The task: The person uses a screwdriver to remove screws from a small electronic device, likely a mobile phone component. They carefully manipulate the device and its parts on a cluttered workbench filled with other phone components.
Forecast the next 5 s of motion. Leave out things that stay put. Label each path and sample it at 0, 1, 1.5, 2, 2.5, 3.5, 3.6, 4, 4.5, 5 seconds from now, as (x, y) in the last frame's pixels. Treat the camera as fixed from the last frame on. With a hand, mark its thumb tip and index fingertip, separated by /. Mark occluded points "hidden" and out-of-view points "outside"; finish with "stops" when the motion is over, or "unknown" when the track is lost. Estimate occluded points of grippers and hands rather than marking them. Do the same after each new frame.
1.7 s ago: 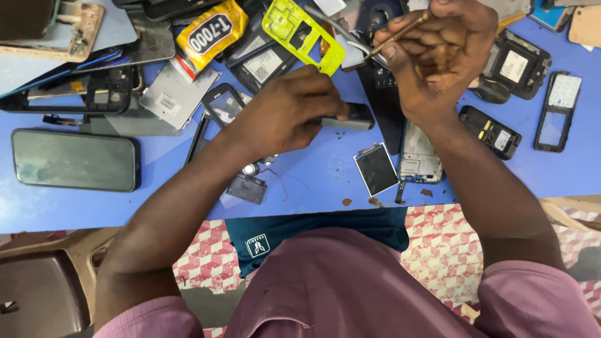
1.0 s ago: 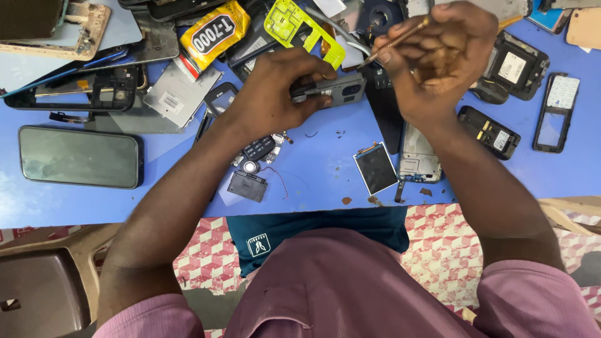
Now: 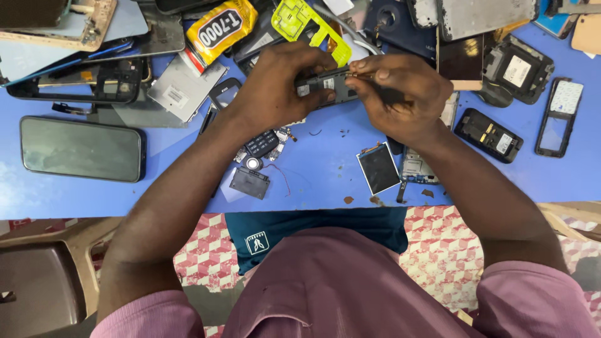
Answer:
right hand: (350, 83)/(383, 72) (346, 82)/(374, 70) (353, 78)/(366, 69) (353, 68)/(373, 50) (346, 79)/(373, 57) (345, 66)/(368, 46) (348, 68)/(365, 49) (345, 71)/(365, 51) stops

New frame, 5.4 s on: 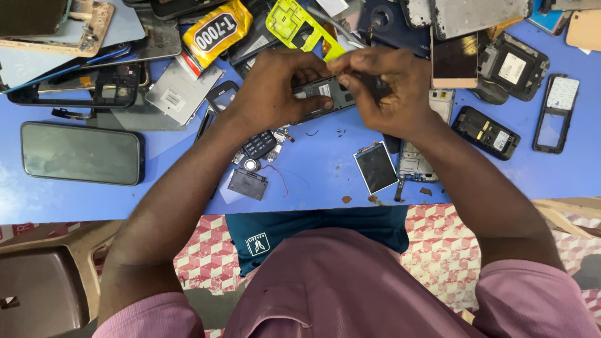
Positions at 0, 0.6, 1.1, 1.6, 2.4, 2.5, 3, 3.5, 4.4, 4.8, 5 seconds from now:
thin brass screwdriver: (346, 69) (351, 62) (353, 66) (353, 67) (354, 66) (354, 68) (358, 68) (369, 70) (353, 85) (352, 91) (352, 94)
right hand: (343, 78)/(360, 59) (345, 74)/(371, 50) (358, 72)/(373, 53) (352, 74)/(373, 57) (348, 76)/(370, 53) (349, 78)/(370, 59) (354, 76)/(385, 56) (362, 79)/(396, 57) (347, 94)/(366, 80) (342, 98)/(365, 90) (340, 99)/(365, 94)

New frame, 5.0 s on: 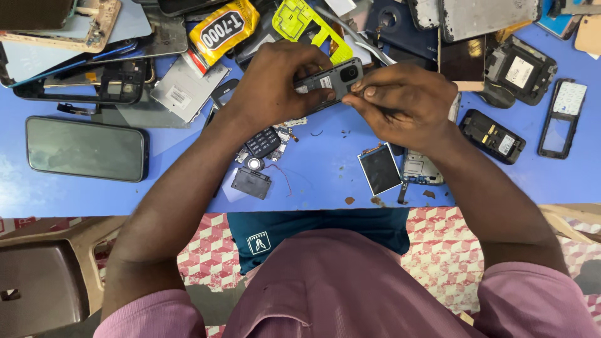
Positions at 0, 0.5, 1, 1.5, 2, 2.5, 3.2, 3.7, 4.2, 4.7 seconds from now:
thin brass screwdriver: (358, 94) (357, 94) (353, 84) (356, 85) (354, 83) (357, 87) (360, 79) (358, 75) (356, 83) (354, 88)
right hand: (345, 99)/(371, 94) (345, 99)/(371, 96) (349, 105)/(368, 88) (351, 101)/(372, 86) (352, 105)/(373, 87) (353, 102)/(374, 89) (352, 88)/(371, 76) (352, 84)/(369, 74) (345, 102)/(369, 84) (350, 96)/(366, 82)

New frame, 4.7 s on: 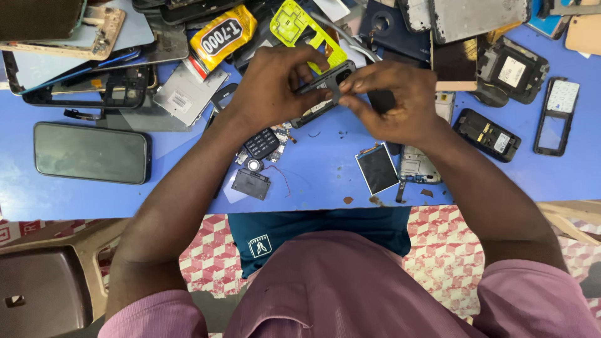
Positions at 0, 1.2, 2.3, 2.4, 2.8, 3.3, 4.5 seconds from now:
gray keypad phone body: (323, 93) (339, 103) (343, 101) (343, 99) stops
thin brass screwdriver: (347, 91) (327, 118) (324, 123) (325, 122) (328, 124) (332, 123) (327, 117)
left hand: (326, 98)/(322, 66) (329, 104)/(334, 85) (320, 114)/(334, 91) (324, 111)/(334, 90) (323, 110)/(334, 90) (320, 105)/(331, 85) (323, 103)/(328, 88)
right hand: (344, 99)/(359, 85) (334, 128)/(347, 108) (323, 143)/(337, 118) (321, 137)/(334, 116) (329, 136)/(339, 125) (340, 125)/(356, 121) (330, 127)/(342, 116)

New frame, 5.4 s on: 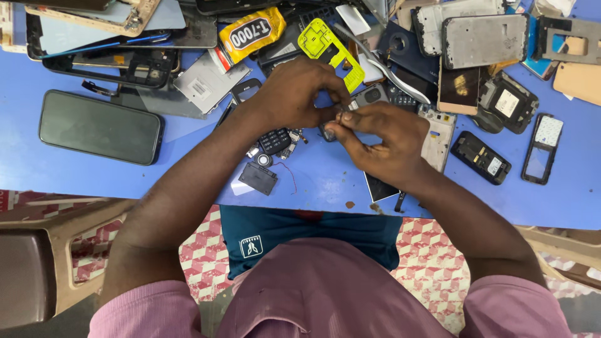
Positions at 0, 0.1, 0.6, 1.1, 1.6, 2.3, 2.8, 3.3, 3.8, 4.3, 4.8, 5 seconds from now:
thin brass screwdriver: (340, 118) (339, 123) (342, 130) (339, 119) (340, 132) (343, 118) (342, 128) (343, 116) (340, 140) (344, 126) (343, 132) (346, 120)
right hand: (331, 128)/(347, 120) (329, 133)/(346, 128) (344, 136)/(359, 135) (330, 132)/(344, 120) (343, 135)/(351, 136) (339, 126)/(348, 118) (349, 132)/(353, 130) (340, 124)/(353, 114) (346, 145)/(354, 144) (343, 133)/(355, 131) (345, 146)/(355, 133) (340, 130)/(359, 122)

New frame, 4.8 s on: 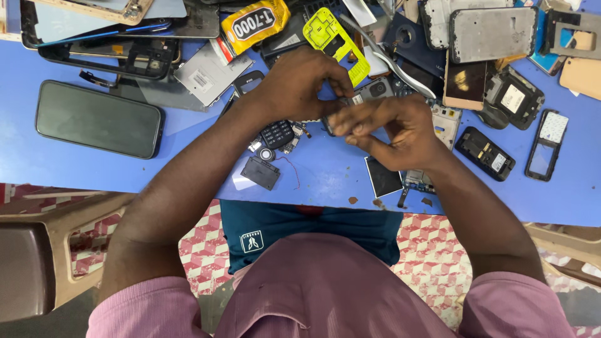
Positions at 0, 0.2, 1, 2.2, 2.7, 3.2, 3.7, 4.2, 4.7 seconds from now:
thin brass screwdriver: (347, 127) (350, 114) (348, 118) (344, 115) (340, 116) (339, 112) (343, 116) (342, 110) (346, 110)
right hand: (349, 140)/(359, 128) (344, 124)/(365, 116) (347, 127)/(361, 123) (342, 131)/(352, 116) (336, 140)/(352, 119) (330, 131)/(344, 108) (339, 131)/(352, 112) (336, 134)/(353, 106) (339, 125)/(356, 100)

